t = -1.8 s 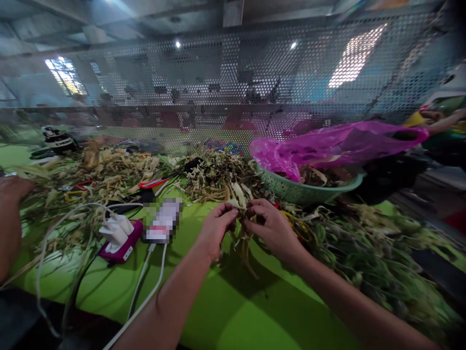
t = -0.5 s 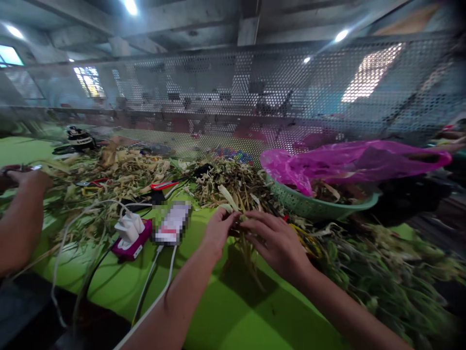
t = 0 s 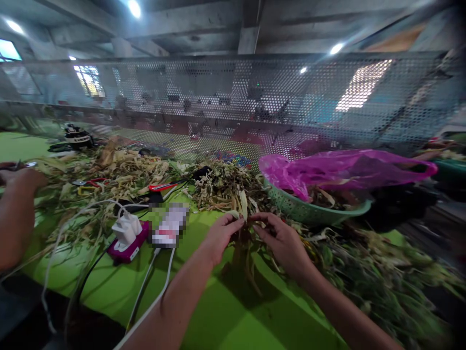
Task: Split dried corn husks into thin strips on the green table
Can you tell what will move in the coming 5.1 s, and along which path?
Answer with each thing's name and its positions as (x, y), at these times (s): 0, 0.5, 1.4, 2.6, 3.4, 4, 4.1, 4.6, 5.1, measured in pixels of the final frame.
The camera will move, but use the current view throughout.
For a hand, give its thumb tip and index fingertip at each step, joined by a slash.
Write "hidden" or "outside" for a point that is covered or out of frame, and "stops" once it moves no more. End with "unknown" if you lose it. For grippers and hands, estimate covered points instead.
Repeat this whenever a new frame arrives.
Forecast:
dried corn husk bunch: (244, 220) (248, 223) (244, 225) (233, 236) stops
left hand: (249, 222)/(245, 223) (253, 228)/(248, 222) (245, 220)/(239, 222) (288, 268)/(301, 253) (293, 266)/(297, 252) (297, 270)/(293, 248) (308, 291)/(306, 270) (322, 300)/(320, 278) (309, 279)/(308, 252)
right hand: (256, 226)/(251, 219) (255, 226)/(252, 225) (251, 232)/(250, 234) (251, 197)/(251, 194) (254, 199)/(255, 196) (255, 198)/(255, 194) (258, 197)/(257, 192) (266, 194)/(266, 190) (266, 193)/(265, 188)

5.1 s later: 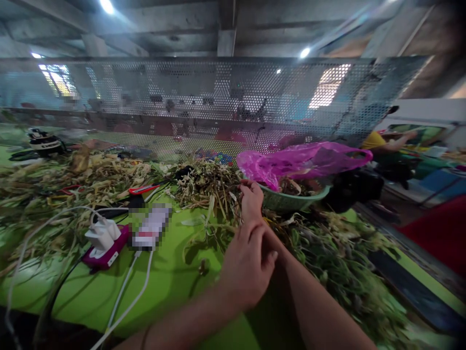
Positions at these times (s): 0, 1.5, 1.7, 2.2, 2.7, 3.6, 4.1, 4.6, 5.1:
dried corn husk bunch: (209, 227) (209, 218) (207, 209) (206, 211) (194, 209) (194, 211) (195, 211) (205, 211) (198, 212)
left hand: (274, 257)/(273, 234) (206, 220)/(207, 220) (210, 215)/(207, 215) (211, 213)/(210, 214) (202, 207)/(199, 208) (202, 205)/(198, 209) (206, 212)/(202, 211) (211, 213)/(210, 212) (205, 217)/(203, 215)
right hand: (241, 186)/(241, 182) (216, 216)/(213, 219) (213, 213)/(210, 210) (212, 213)/(209, 208) (210, 214)/(203, 210) (199, 234)/(191, 231) (205, 219)/(199, 217) (212, 209)/(214, 211) (205, 219)/(205, 217)

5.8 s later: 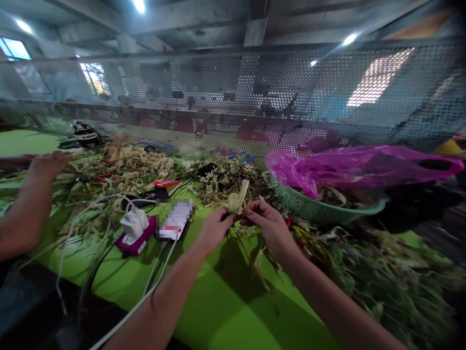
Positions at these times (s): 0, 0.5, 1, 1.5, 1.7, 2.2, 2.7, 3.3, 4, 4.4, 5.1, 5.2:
dried corn husk bunch: (238, 208) (238, 209) (236, 217) (237, 213) (240, 215) (243, 213) (240, 218) (239, 222) (235, 220) (236, 218) (238, 214) (238, 213)
left hand: (238, 215)/(241, 213) (236, 212)/(238, 221) (240, 225)/(242, 227) (235, 209)/(240, 220) (239, 214)/(242, 222) (242, 217)/(246, 227) (239, 222)/(242, 226) (238, 221)/(240, 227) (234, 227)/(236, 227) (236, 227)/(235, 224) (229, 223)/(236, 210) (232, 222)/(236, 210)
right hand: (245, 209)/(247, 211) (244, 211)/(244, 211) (238, 218)/(237, 215) (242, 211)/(240, 216) (244, 207)/(244, 221) (249, 204)/(244, 208) (240, 212)/(230, 211) (239, 214)/(237, 213) (237, 222)/(233, 222) (237, 220)/(235, 222) (240, 217)/(238, 217) (241, 217)/(238, 217)

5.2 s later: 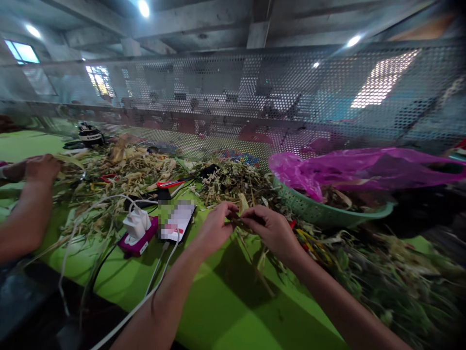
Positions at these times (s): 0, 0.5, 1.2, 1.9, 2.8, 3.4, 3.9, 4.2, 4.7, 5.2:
dried corn husk bunch: (240, 215) (240, 215) (239, 216) (239, 217) (238, 223) (234, 211) (235, 211) (231, 209) (237, 210) (241, 210)
left hand: (234, 224)/(239, 212) (236, 220)/(233, 216) (235, 220)/(237, 218) (235, 224)/(239, 220) (239, 223)/(239, 218) (241, 214)/(238, 210) (245, 217)/(241, 210) (235, 209)/(233, 206) (234, 208)/(232, 201) (237, 211)/(236, 215)
right hand: (244, 219)/(241, 219) (245, 218)/(241, 218) (245, 218)/(242, 218) (245, 222)/(241, 218) (248, 222)/(232, 211) (232, 229)/(237, 231) (242, 222)/(242, 223) (243, 229)/(243, 232) (250, 208)/(249, 220) (249, 211)/(249, 215)

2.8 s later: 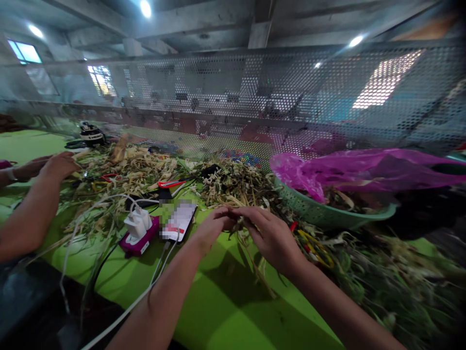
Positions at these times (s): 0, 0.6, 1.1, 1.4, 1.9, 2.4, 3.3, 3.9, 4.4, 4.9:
dried corn husk bunch: (239, 224) (235, 211) (236, 212) (233, 209) (238, 210) (242, 211) (239, 223) (252, 224) (242, 216) (248, 218)
left hand: (240, 223)/(240, 218) (242, 215)/(239, 210) (246, 217)/(243, 210) (236, 210)/(234, 206) (235, 209)/(234, 202) (239, 211)/(238, 215) (248, 233)/(250, 236) (262, 253)/(260, 255) (239, 214)/(243, 213) (254, 226)/(255, 222)
right hand: (249, 223)/(233, 212) (234, 229)/(239, 232) (243, 222)/(244, 224) (244, 229)/(244, 233) (251, 208)/(250, 220) (250, 212)/(251, 216) (243, 220)/(239, 211) (252, 209)/(253, 210) (253, 207)/(248, 213) (251, 210)/(254, 215)

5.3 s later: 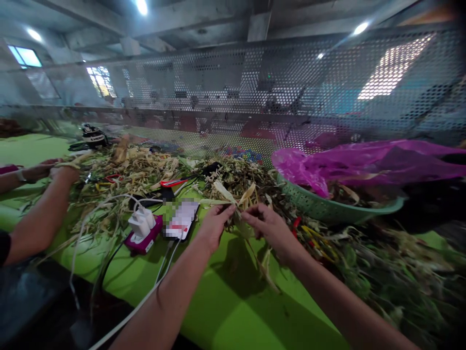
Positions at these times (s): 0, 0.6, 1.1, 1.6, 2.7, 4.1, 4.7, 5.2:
dried corn husk bunch: (237, 208) (238, 208) (235, 207) (243, 212) (241, 211) (247, 214) (247, 214) (240, 210)
left hand: (238, 206)/(238, 204) (241, 208)/(242, 207) (234, 203)/(234, 205) (243, 208)/(245, 205) (241, 207)/(238, 213) (258, 221)/(261, 217) (251, 216)/(256, 214) (247, 218)/(246, 218)
right hand: (244, 213)/(248, 215) (241, 217)/(244, 216) (240, 223)/(243, 226) (250, 207)/(252, 212) (242, 219)/(249, 220) (252, 211)/(250, 212) (255, 203)/(251, 206) (249, 211)/(247, 210)

